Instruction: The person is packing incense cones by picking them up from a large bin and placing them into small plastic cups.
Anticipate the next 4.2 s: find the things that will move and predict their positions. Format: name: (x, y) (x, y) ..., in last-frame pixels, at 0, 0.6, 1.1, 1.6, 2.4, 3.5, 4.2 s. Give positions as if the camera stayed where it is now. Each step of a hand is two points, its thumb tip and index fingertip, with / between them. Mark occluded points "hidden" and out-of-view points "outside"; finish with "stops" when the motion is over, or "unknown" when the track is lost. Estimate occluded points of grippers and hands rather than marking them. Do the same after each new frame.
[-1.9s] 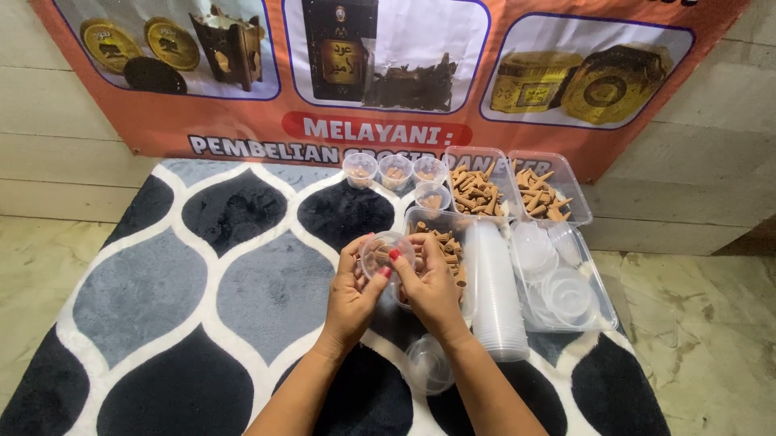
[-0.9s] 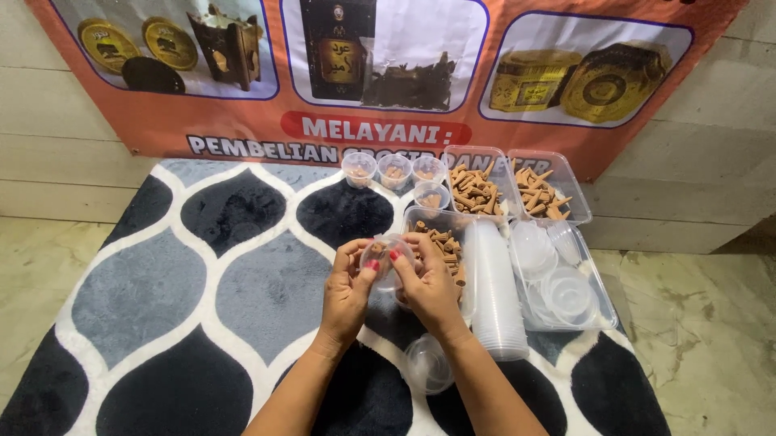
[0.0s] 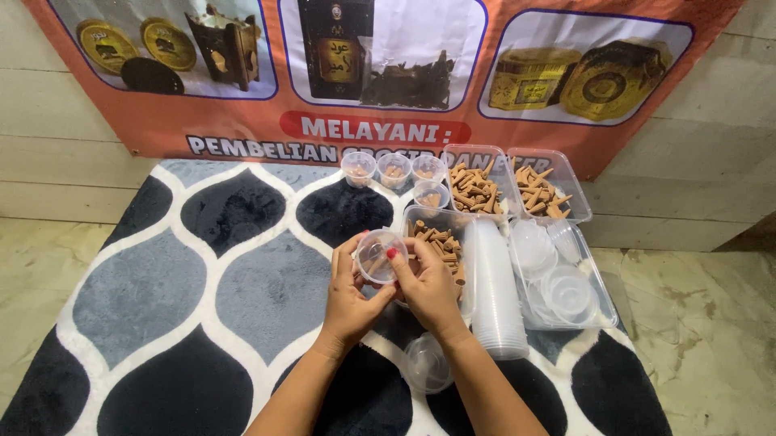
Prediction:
lidded clear plastic cup of incense cones: (381, 257) (334, 245) (316, 201) (316, 171) (325, 165) stops
left hand: (397, 284)/(364, 237) (355, 258)/(316, 241) (333, 214)/(296, 201) (328, 188)/(295, 179) (314, 189)/(299, 173) (316, 199)/(320, 193) (511, 332)/(500, 350)
right hand: (392, 251)/(390, 245) (340, 302)/(358, 315) (328, 323)/(345, 326) (329, 325)/(345, 324) (330, 327)/(344, 327) (342, 327)/(348, 329) (339, 329)/(340, 327)

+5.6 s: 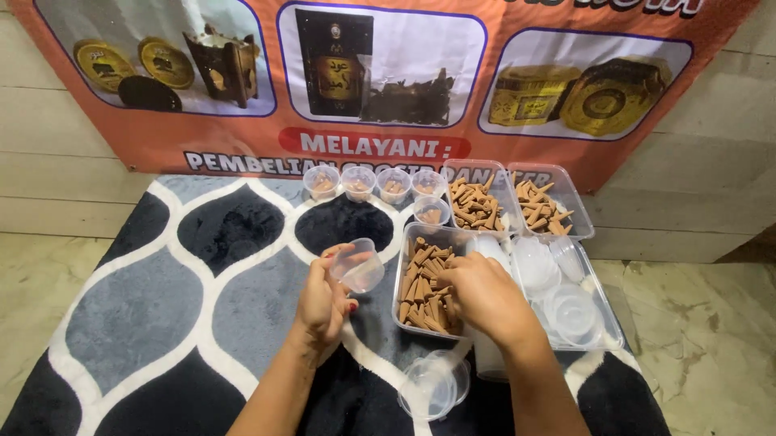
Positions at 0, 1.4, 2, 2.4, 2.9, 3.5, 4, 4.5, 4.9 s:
small clear plastic cup: (356, 266) (404, 359) (370, 329) (375, 345) (374, 336) stops
brown incense cone: hidden hidden (446, 285) (364, 346) (367, 340) stops
left hand: (332, 258)/(349, 252) (390, 402)/(408, 343) (359, 368)/(383, 317) (361, 377)/(379, 334) (362, 371)/(386, 324) (358, 367)/(384, 320) (364, 372)/(373, 327) (359, 370)/(384, 323) (358, 369)/(383, 319)
right hand: (454, 294)/(445, 296) (468, 306)/(461, 307) (446, 287)/(444, 287) (370, 343)/(382, 347) (445, 298)/(450, 320) (430, 292)/(425, 310) (370, 355)/(377, 357) (454, 296)/(459, 319) (441, 310)/(456, 332)

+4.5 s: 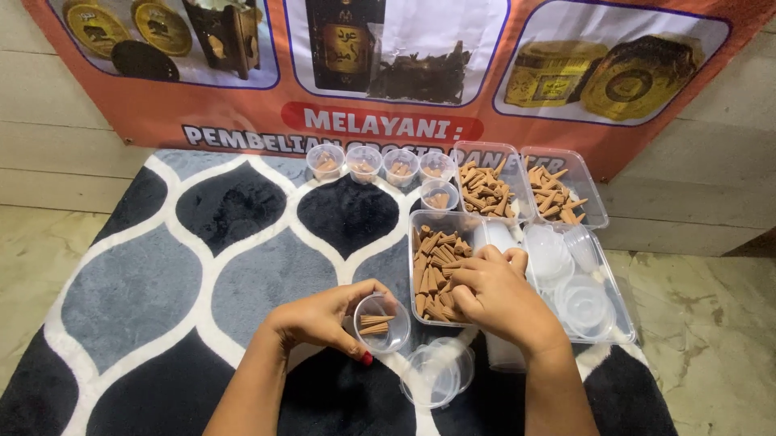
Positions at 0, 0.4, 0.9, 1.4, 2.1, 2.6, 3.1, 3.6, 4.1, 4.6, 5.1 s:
small clear plastic cup: (381, 322) (379, 321) (380, 325) (379, 324) (380, 323) (383, 326) (378, 326) (379, 325) (382, 326) (380, 326) (368, 311)
brown incense cone: hidden hidden (390, 311) (375, 320) (376, 319) (379, 323) hidden hidden hidden hidden hidden
left hand: (366, 359)/(391, 312) (365, 357)/(390, 308) (367, 362)/(391, 313) (366, 361)/(391, 312) (365, 359)/(392, 310) (367, 362)/(394, 315) (367, 360)/(383, 316) (365, 359)/(392, 312) (366, 360)/(393, 315) (366, 362)/(389, 312) (355, 347)/(380, 298)
right hand: (463, 288)/(468, 310) (449, 301)/(463, 323) (418, 327)/(393, 331) (430, 299)/(418, 302) (430, 309)/(431, 311) (408, 298)/(408, 298) (363, 332)/(370, 327) (439, 290)/(435, 293) (426, 285)/(426, 282) (391, 315)/(386, 314) (427, 361)/(428, 353)

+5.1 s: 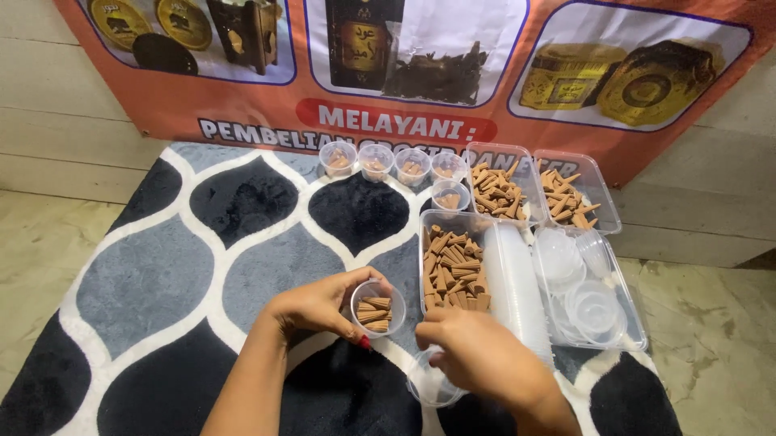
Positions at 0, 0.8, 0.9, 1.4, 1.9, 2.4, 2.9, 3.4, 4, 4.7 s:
small clear plastic cup: (377, 308) (374, 303) (377, 304) (383, 270) (393, 269) (395, 271) (405, 266) stops
round clear plastic lid: (436, 377) (408, 384) (408, 353) (385, 266) (394, 267) (396, 268) (406, 264) stops
left hand: (363, 343)/(389, 296) (362, 339)/(386, 291) (366, 342)/(388, 291) (395, 295)/(378, 248) (396, 280)/(364, 257) (401, 282)/(365, 260) (368, 275)/(379, 255) (399, 273)/(386, 251) (406, 264)/(393, 242) (405, 265)/(394, 247)
right hand: (433, 360)/(435, 352) (414, 420)/(396, 373) (398, 385)/(398, 338) (373, 292)/(395, 263) (373, 296)/(402, 283) (374, 294)/(403, 285) (376, 288)/(415, 271) (421, 269)/(420, 253) (417, 270)/(420, 246) (412, 268)/(419, 253)

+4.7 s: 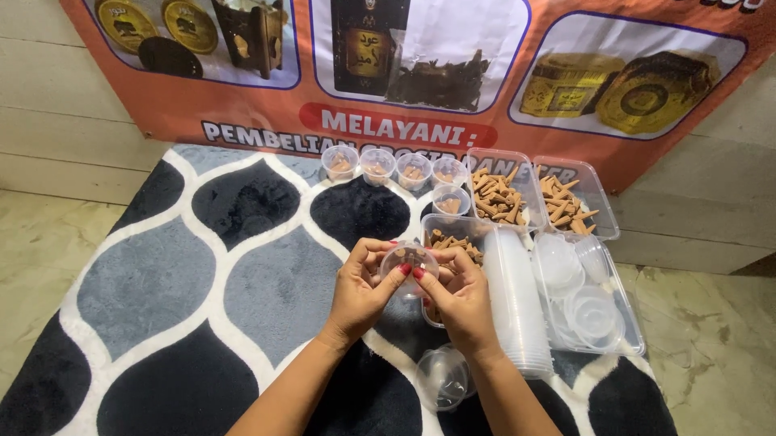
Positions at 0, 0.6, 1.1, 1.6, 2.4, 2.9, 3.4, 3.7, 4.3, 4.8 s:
small clear plastic cup: (409, 271) (409, 271) (414, 262) (417, 263) (414, 262) (414, 262) (375, 272) (354, 272) (375, 248) (373, 251)
round clear plastic lid: (409, 270) (409, 270) (414, 261) (417, 261) (414, 261) (414, 260) (375, 269) (354, 271) (375, 247) (373, 250)
left hand: (408, 266)/(397, 248) (409, 268)/(397, 251) (406, 271)/(388, 249) (408, 271)/(391, 248) (407, 268)/(395, 244) (411, 273)/(391, 247) (358, 260)/(366, 251) (343, 262)/(344, 253) (357, 256)/(356, 235) (364, 258)/(359, 239)
right hand: (415, 270)/(421, 254) (414, 272)/(421, 255) (426, 263)/(434, 251) (422, 267)/(434, 250) (417, 271)/(432, 249) (416, 274)/(432, 254) (376, 289)/(392, 269) (360, 287)/(371, 294) (381, 252)/(390, 249) (379, 264)/(391, 254)

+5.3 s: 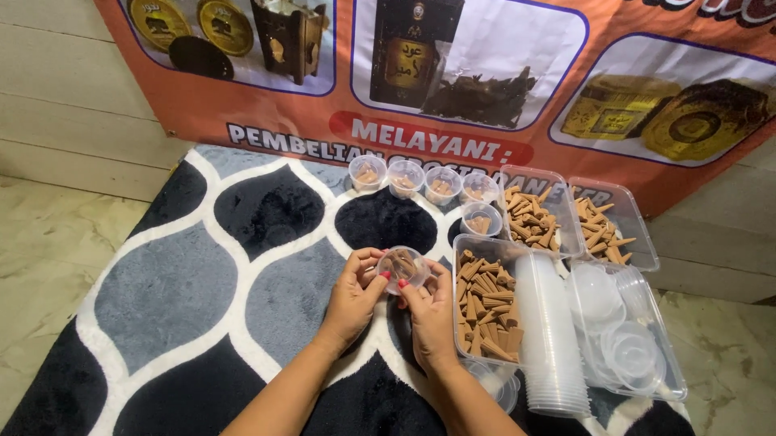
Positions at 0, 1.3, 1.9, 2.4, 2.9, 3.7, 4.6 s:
right hand: (400, 283)/(418, 263) (393, 289)/(411, 258) (414, 276)/(413, 262) (403, 281)/(415, 271) (389, 287)/(411, 267) (399, 289)/(410, 273) (399, 282)/(411, 277)

